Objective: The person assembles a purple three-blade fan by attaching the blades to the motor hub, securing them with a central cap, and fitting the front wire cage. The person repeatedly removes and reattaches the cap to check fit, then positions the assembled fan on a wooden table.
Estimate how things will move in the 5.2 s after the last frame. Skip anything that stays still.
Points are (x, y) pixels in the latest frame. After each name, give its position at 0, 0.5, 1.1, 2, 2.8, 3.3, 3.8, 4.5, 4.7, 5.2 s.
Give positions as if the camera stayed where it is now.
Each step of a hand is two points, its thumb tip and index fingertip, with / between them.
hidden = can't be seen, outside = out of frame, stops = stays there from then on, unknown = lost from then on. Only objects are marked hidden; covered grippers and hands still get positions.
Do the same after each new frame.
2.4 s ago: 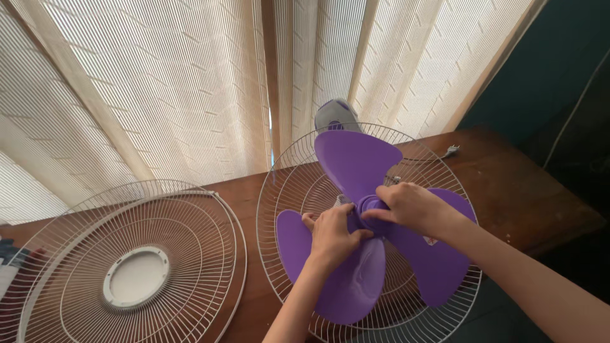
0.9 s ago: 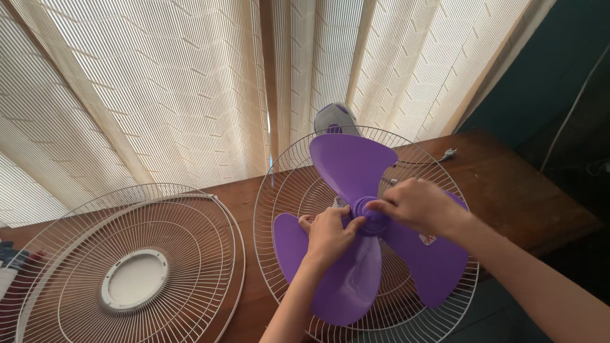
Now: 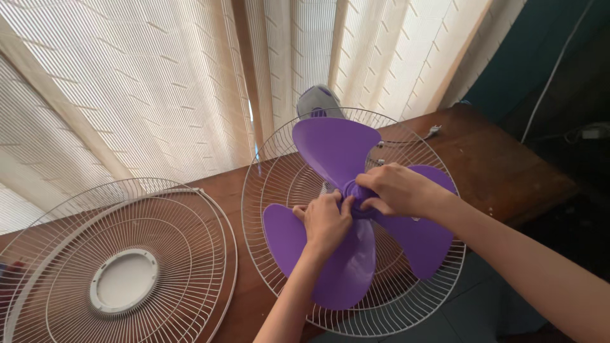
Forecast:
purple blade cap: (360, 197) (355, 194) (360, 194) (361, 191) (364, 190) (372, 171) (324, 280) (266, 264) (258, 265) (250, 265)
purple three-blade propeller: (358, 200) (354, 204) (360, 202) (357, 198) (358, 199) (359, 203) (354, 208) (349, 197) (351, 201) (359, 185)
left hand: (351, 199)/(344, 209) (364, 217)/(341, 190) (360, 204)/(352, 175) (360, 215)/(344, 175) (362, 222)/(345, 179) (356, 223)/(336, 181) (299, 313)/(287, 283) (270, 274)/(251, 259) (264, 271)/(234, 256) (321, 272)/(312, 233)
right hand: (364, 206)/(371, 189) (344, 194)/(371, 192) (371, 203)/(361, 180) (360, 199)/(365, 186) (362, 198)/(366, 179) (371, 181)/(373, 166) (327, 312)/(324, 276) (346, 228)/(355, 172) (344, 227)/(350, 171) (352, 210)/(364, 159)

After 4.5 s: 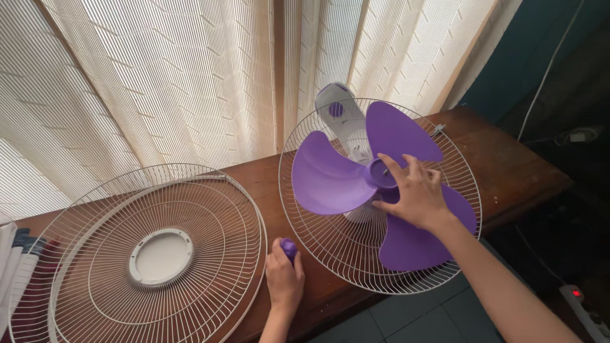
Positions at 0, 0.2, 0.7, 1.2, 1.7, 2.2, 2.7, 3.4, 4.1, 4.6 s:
purple blade cap: (288, 249) (280, 249) (273, 250) stops
purple three-blade propeller: (382, 173) (383, 178) (388, 166) (420, 140) (460, 137) (467, 148) (465, 154) (462, 154) (481, 140) (496, 127)
white fan body with rear wire cage: (376, 186) (376, 186) (373, 186) (399, 158) (429, 145) (439, 158) (429, 171) (428, 171) (449, 152) (449, 138)
left hand: (297, 253)/(278, 239) (291, 251)/(263, 236) (358, 241)/(342, 211) (430, 182)/(385, 164) (472, 142)/(444, 125) (476, 180)/(456, 160) (435, 198)/(383, 180) (429, 206)/(397, 171) (438, 179)/(410, 148) (416, 152)/(401, 143)
right hand: (374, 206)/(383, 155) (372, 205)/(378, 154) (378, 190)/(387, 146) (423, 152)/(417, 127) (453, 138)/(440, 143) (461, 145)/(448, 152) (460, 151)/(453, 149) (459, 152)/(457, 150) (503, 144)/(483, 154) (492, 138)/(481, 148)

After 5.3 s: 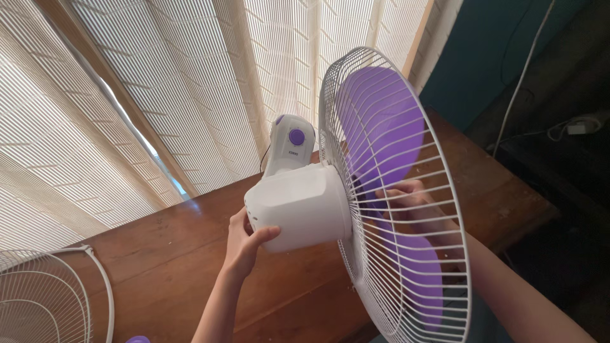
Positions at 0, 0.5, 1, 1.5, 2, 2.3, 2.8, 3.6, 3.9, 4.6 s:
purple three-blade propeller: (381, 198) (379, 199) (373, 197) (336, 212) (261, 244) (204, 291) (185, 296) (156, 313) (160, 314) (166, 310)
white fan body with rear wire cage: (335, 200) (334, 202) (335, 206) (293, 217) (240, 238) (221, 262) (220, 264) (225, 278) (217, 285) (223, 284)
left hand: (276, 231)/(275, 203) (275, 235)/(272, 206) (277, 236)/(273, 209) (237, 250)/(232, 206) (189, 254)/(213, 229) (211, 286)/(240, 267) (209, 292)/(237, 278) (155, 317)/(180, 306) outside outside
right hand: (382, 195)/(376, 201) (382, 214)/(381, 206) (376, 214)/(370, 188) (353, 240)/(338, 188) (282, 269)/(272, 209) (235, 310)/(206, 256) (214, 319)/(187, 257) (190, 339)/(164, 272) outside/(164, 274) (199, 337)/(168, 268)

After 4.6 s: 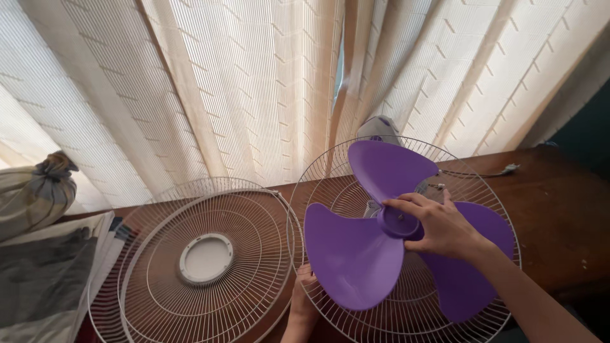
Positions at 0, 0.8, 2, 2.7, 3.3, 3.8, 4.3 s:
purple blade cap: hidden hidden (410, 195) (405, 223) (407, 230) (401, 226) (388, 219)
purple three-blade propeller: (399, 219) (424, 231) (400, 222) (396, 226) (388, 226) (398, 223) (407, 222)
left hand: (330, 271)/(333, 280) (424, 278)/(382, 219) (408, 245)/(386, 211) (399, 247)/(384, 219) (393, 249)/(379, 222) (402, 245)/(389, 215) (412, 249)/(395, 207)
right hand: (403, 250)/(385, 200) (431, 315)/(403, 270) (422, 211)/(411, 187) (412, 225)/(390, 211) (385, 226)/(412, 218) (415, 234)/(392, 215) (426, 233)/(405, 219)

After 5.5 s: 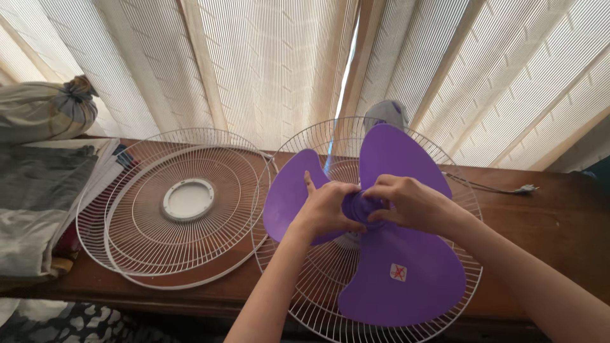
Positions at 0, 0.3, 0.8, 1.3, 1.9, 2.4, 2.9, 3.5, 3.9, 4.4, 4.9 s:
left hand: (362, 233)/(358, 192) (363, 234)/(357, 191) (363, 231)/(358, 192) (364, 220)/(362, 194) (362, 226)/(363, 192) (358, 221)/(359, 189) (366, 224)/(360, 196) (361, 231)/(359, 189) (362, 226)/(359, 189) (360, 218)/(360, 190) (356, 230)/(364, 190)
right hand: (372, 219)/(367, 199) (368, 224)/(373, 191) (369, 218)/(365, 198) (364, 215)/(375, 199) (376, 216)/(368, 194) (377, 219)/(356, 198) (364, 220)/(365, 196) (370, 220)/(356, 198) (364, 212)/(363, 190) (347, 201)/(379, 203) (395, 221)/(402, 208)

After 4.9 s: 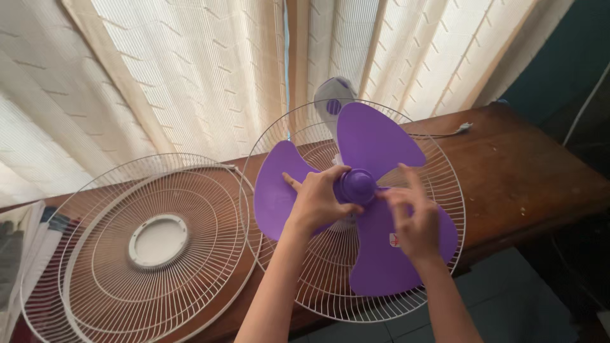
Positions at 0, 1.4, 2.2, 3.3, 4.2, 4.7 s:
purple blade cap: (358, 186) (382, 176) (397, 182) (396, 181) hidden hidden
left hand: (359, 211)/(351, 170) (354, 214)/(346, 170) (350, 213)/(329, 164) (279, 204)/(250, 190) (353, 205)/(328, 184) (355, 204)/(329, 186)
right hand: (391, 190)/(390, 175) (395, 175)/(385, 164) (416, 182)/(405, 166) (374, 194)/(391, 180) (355, 191)/(353, 183) (346, 186)/(355, 180)

